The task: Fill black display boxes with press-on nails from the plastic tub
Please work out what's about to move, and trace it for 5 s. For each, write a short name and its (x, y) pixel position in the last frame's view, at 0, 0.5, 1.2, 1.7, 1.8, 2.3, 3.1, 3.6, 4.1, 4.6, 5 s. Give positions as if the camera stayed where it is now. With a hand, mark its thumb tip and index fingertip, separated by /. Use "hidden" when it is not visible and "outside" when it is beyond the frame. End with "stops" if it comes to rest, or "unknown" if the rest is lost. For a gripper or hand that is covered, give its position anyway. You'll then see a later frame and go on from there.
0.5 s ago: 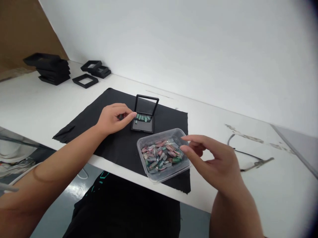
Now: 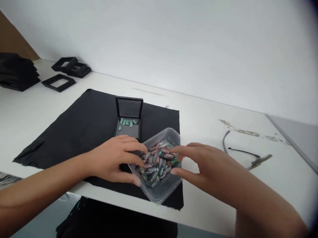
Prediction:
clear plastic tub of press-on nails: (157, 165) (166, 150) (167, 155) (170, 159) (172, 160) (176, 161) (172, 152) stops
green press-on nail with a gem: hidden hidden (179, 149) (193, 149) (192, 151) (186, 148) (192, 180) (177, 178) (176, 184) (175, 186) (173, 175)
left hand: (139, 184)/(147, 167) (144, 149)/(147, 145) (145, 154)/(154, 152) (143, 161)/(163, 139) (142, 163)/(166, 143) (142, 172)/(162, 142) (193, 202)/(195, 168) (185, 185)/(178, 173) (183, 192)/(181, 172) (181, 196)/(181, 176) (181, 194)/(178, 169)
right hand: (174, 166)/(169, 153) (185, 159)/(181, 164) (184, 149)/(176, 151) (192, 150)/(185, 145) (191, 151)/(184, 146) (187, 147)/(177, 144) (187, 171)/(181, 183) (174, 180)/(173, 179) (174, 195)/(179, 188) (175, 199)/(172, 192) (174, 169)/(166, 179)

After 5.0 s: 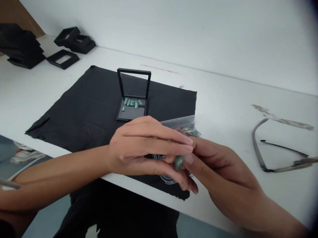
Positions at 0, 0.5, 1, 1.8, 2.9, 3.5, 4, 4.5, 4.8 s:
clear plastic tub of press-on nails: (178, 135) (178, 135) (178, 135) (178, 135) (179, 149) (175, 151) (172, 147) stops
green press-on nail with a gem: (178, 163) (174, 165) (175, 173) (171, 158) (164, 142) (103, 115) (103, 94) (122, 103) (130, 107)
left hand: (187, 188)/(187, 155) (179, 178)/(185, 155) (184, 191)/(182, 162) (178, 177)/(180, 152) (168, 151)/(187, 139) (103, 115)/(104, 111) (104, 86)/(103, 91) (123, 111)/(127, 114) (128, 110)/(129, 104)
right hand: (181, 155)/(168, 167) (175, 161)/(169, 173) (175, 165)/(173, 176) (173, 160)/(167, 171) (167, 157)/(170, 169) (163, 161)/(158, 162) (167, 160)/(160, 159) (169, 162)/(160, 157) (170, 158)/(162, 151)

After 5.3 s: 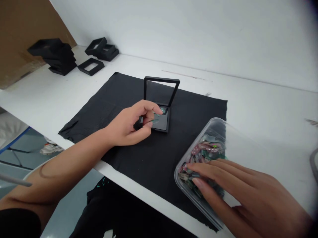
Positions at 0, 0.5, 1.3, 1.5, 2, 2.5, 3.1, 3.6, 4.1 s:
left hand: (149, 123)/(161, 115) (143, 124)/(153, 124) (150, 125)/(159, 122) (152, 125)/(157, 123) (151, 131)/(155, 129) (152, 122)/(154, 120) (158, 126)/(158, 121) (152, 122)/(155, 119) (150, 117)/(148, 111)
right hand: (202, 182)/(189, 171) (206, 182)/(186, 170) (206, 184)/(187, 175) (208, 185)/(190, 176) (212, 186)/(194, 185) (210, 184)/(193, 184) (213, 190)/(197, 188) stops

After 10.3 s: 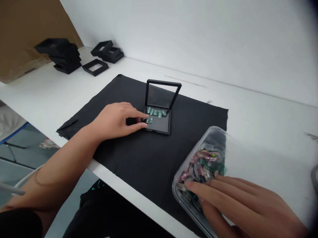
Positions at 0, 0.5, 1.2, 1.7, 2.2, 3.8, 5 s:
clear plastic tub of press-on nails: (205, 175) (205, 175) (205, 175) (217, 187) (200, 163) (193, 164) (226, 133)
left hand: (146, 126)/(149, 118) (149, 129)/(149, 120) (148, 125)/(149, 116) (213, 201)/(209, 187) (225, 179)/(231, 169) (199, 164)/(226, 163) unknown
right hand: (208, 195)/(189, 190) (208, 194)/(189, 191) (205, 194)/(189, 190) (281, 154)/(308, 144) (275, 149)/(272, 136) (239, 149)/(226, 143) (274, 135)/(277, 124)

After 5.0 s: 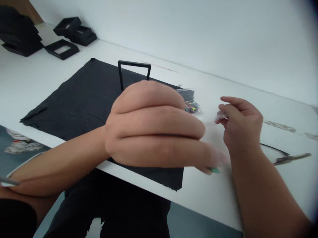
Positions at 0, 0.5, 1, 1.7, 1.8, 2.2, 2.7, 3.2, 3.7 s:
clear plastic tub of press-on nails: (191, 111) (192, 110) (191, 109) (184, 107) stops
long green press-on nail: (215, 170) hidden (194, 170) (178, 154) (183, 153) (192, 140) (195, 129) (176, 130) (140, 108)
right hand: (219, 107)/(221, 98) (221, 104)/(224, 98) (230, 105)/(234, 95) (231, 105)/(239, 91) (226, 109)/(236, 93) (186, 143)/(196, 122) (192, 131)/(194, 123) (182, 131)/(176, 125) (147, 110)/(144, 108)

